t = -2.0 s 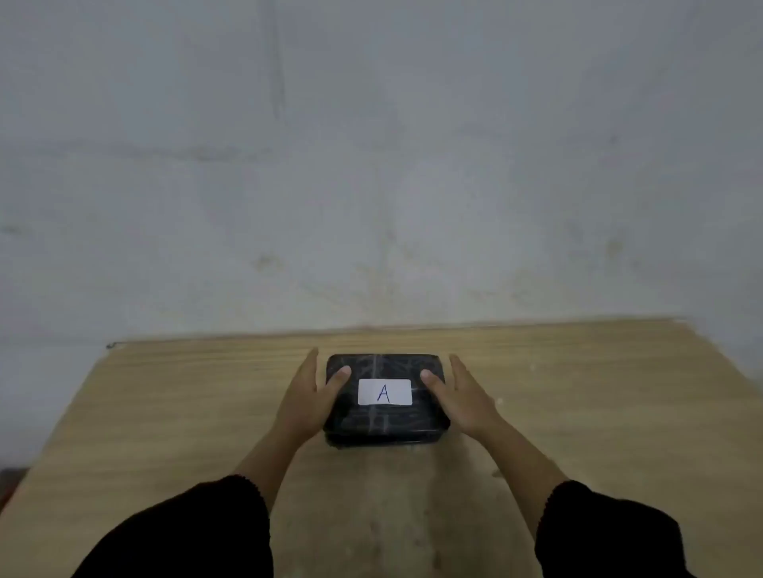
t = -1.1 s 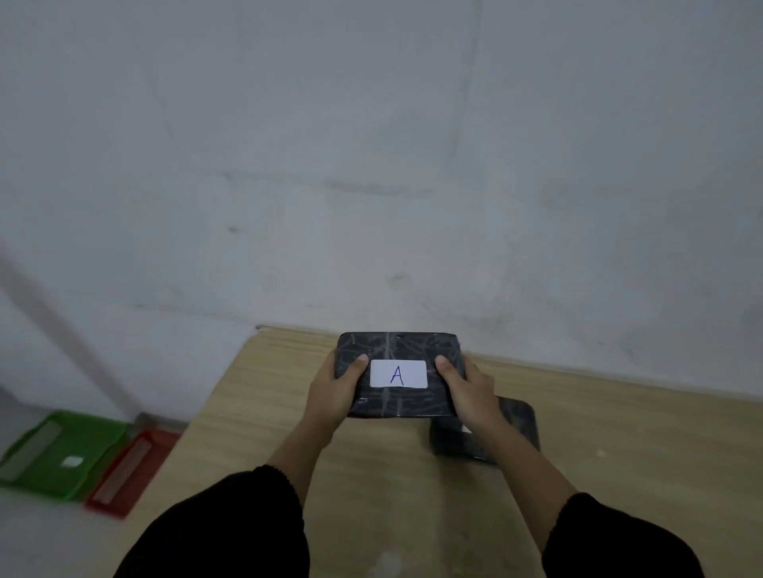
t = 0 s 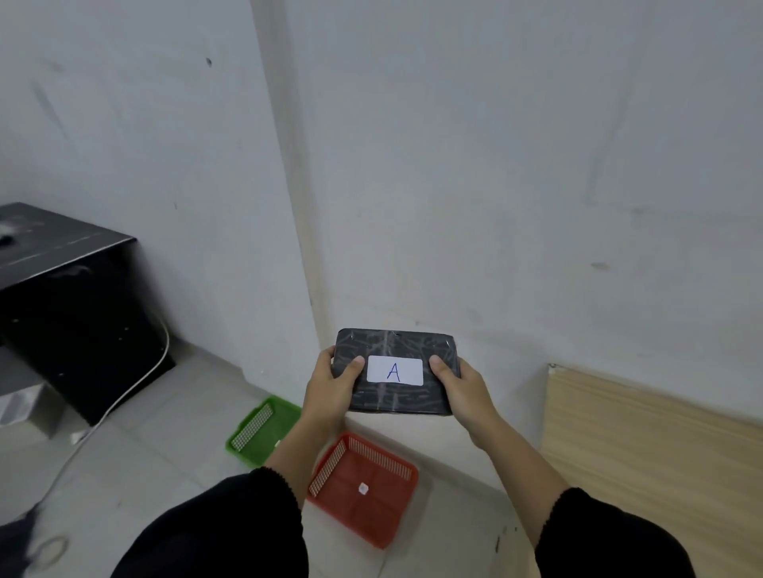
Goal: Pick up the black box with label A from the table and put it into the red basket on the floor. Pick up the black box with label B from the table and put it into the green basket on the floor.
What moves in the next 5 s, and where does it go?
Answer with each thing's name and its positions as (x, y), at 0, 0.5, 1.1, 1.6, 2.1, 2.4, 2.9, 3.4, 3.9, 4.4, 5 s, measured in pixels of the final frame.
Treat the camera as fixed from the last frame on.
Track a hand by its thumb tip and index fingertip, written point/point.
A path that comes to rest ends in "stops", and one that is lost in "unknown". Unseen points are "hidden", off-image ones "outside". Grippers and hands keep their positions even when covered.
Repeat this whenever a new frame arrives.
black box labeled A: (395, 371) (348, 323) (338, 332) (354, 393) (363, 454) (370, 471) (354, 463) stops
left hand: (359, 357)/(350, 348) (321, 314)/(321, 305) (319, 320)/(322, 312) (339, 382)/(342, 374) (343, 438)/(347, 434) (340, 445)/(344, 433) (339, 445)/(341, 432) (339, 440)/(341, 429) (336, 346)/(341, 341) (368, 292)/(382, 287) (660, 522)/(661, 479)
right hand: (432, 356)/(425, 359) (377, 312)/(378, 319) (359, 327)/(373, 336) (371, 389)/(382, 395) (377, 453)/(383, 456) (380, 468)/(389, 471) (368, 463)/(372, 466) (366, 456)/(376, 460) (367, 359)/(389, 365) (407, 297)/(445, 298) outside

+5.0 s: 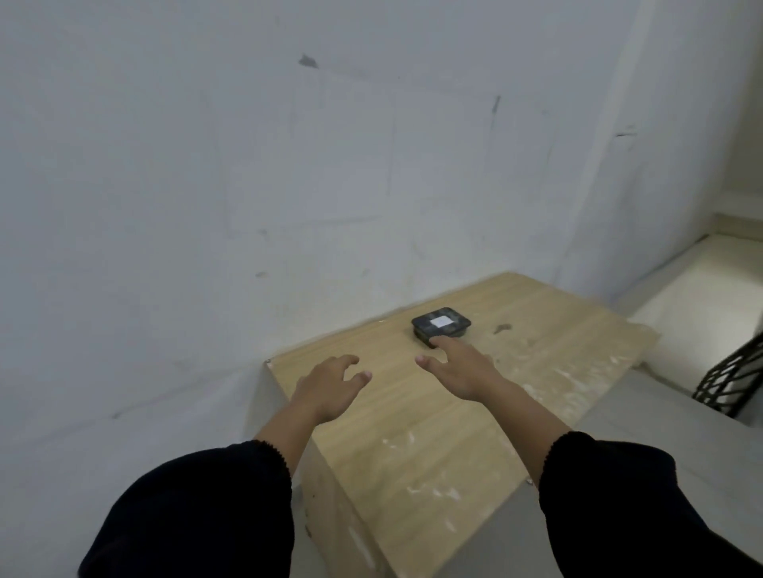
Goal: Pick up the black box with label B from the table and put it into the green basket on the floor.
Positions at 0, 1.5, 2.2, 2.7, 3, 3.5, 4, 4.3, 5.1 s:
black box labeled B: (441, 323) (441, 323) (440, 317) (428, 299) (398, 316) (264, 425) outside outside outside
left hand: (368, 368)/(358, 356) (432, 311)/(410, 306) (427, 318)/(413, 314) (415, 303)/(393, 302) (382, 321)/(357, 317) (232, 454)/(184, 448) outside outside outside
right hand: (415, 353)/(430, 337) (456, 295)/(454, 292) (445, 307)/(443, 309) (432, 291)/(425, 285) (401, 306)/(392, 297) (273, 400)/(268, 384) outside outside outside

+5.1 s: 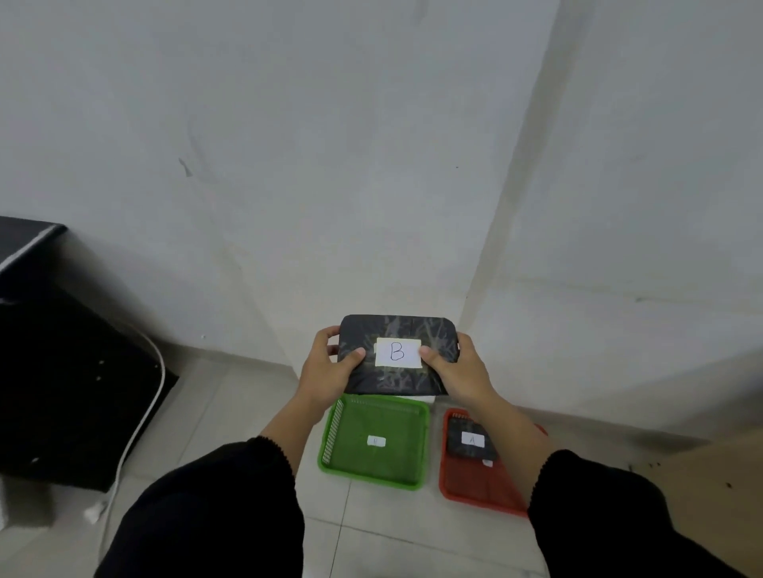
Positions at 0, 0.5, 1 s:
black box labeled B: (398, 354) (372, 359) (373, 403)
left hand: (361, 347)/(344, 327) (337, 349)/(334, 332) (348, 401)/(346, 387)
right hand: (420, 346)/(441, 334) (386, 354)/(402, 354) (382, 401)/(392, 400)

